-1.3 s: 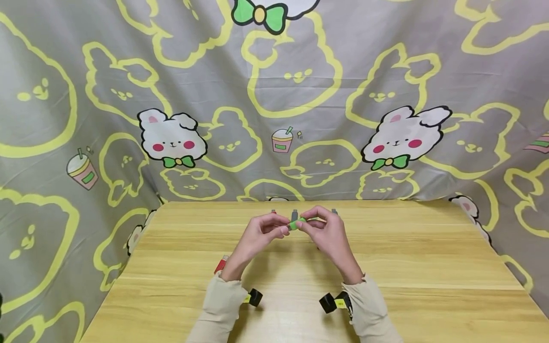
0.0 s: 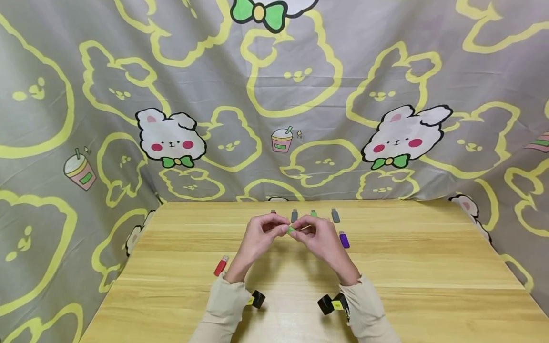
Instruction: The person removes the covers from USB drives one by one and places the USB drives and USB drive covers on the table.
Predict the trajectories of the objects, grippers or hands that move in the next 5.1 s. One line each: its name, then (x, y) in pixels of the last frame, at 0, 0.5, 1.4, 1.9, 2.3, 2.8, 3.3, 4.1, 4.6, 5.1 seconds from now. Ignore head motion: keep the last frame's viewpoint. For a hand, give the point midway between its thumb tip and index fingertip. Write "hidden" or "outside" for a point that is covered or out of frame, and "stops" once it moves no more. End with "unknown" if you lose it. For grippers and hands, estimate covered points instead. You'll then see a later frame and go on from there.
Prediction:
green USB drive: (292, 230) (290, 230) (298, 230) (303, 230) (297, 241) stops
clear plastic USB cover: (287, 228) (287, 227) (268, 220) (269, 221) (270, 223) (271, 225) (277, 230) (290, 241) stops
left hand: (289, 227) (288, 227) (268, 218) (270, 222) (270, 223) (272, 225) (277, 232) (292, 239) (291, 239) (277, 224)
right hand: (291, 233) (291, 234) (302, 232) (303, 231) (298, 240) (297, 244) (301, 240) (343, 220) (352, 219) (346, 220)

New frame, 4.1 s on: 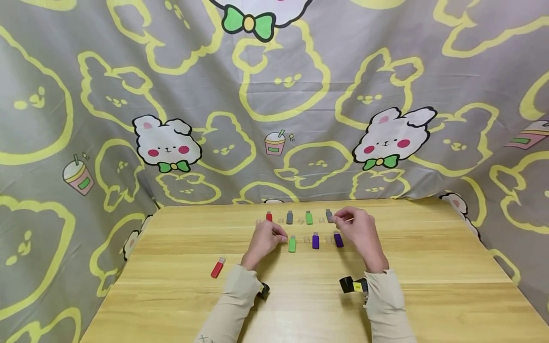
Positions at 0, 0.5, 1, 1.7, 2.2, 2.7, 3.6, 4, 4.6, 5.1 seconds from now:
red USB drive: (217, 270) (217, 270) (217, 270) (217, 270) (217, 270) (214, 270) (237, 246) (265, 228) (282, 226) (277, 228)
clear plastic USB cover: (222, 260) (222, 260) (222, 260) (222, 260) (222, 260) hidden hidden hidden (276, 231) (270, 228)
left hand: (286, 239) (286, 240) (272, 224) (222, 206) (207, 205) (197, 208) (214, 209) (240, 213) (271, 227) (273, 228)
right hand: (335, 219) (344, 218) (338, 220) (274, 240) (222, 264) (213, 273) (232, 248) (262, 232) (281, 226) (280, 228)

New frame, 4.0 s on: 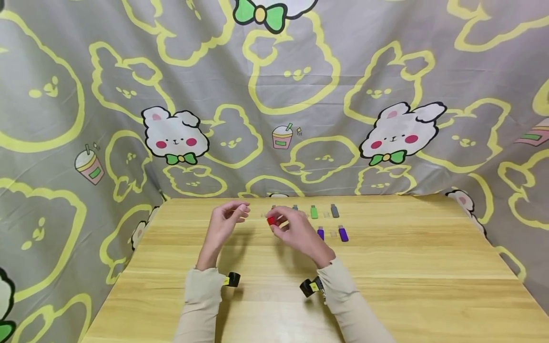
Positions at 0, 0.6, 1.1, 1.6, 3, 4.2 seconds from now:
red USB drive: (272, 221) (289, 219) (283, 221) (285, 223) (299, 224) (276, 233)
clear plastic USB cover: hidden (282, 225) (277, 221) (279, 223) (263, 216) (257, 219)
left hand: (247, 206) (277, 220) (279, 221) (282, 221) (264, 216) (256, 220)
right hand: (268, 224) (287, 219) (287, 221) (284, 226) (298, 227) (275, 229)

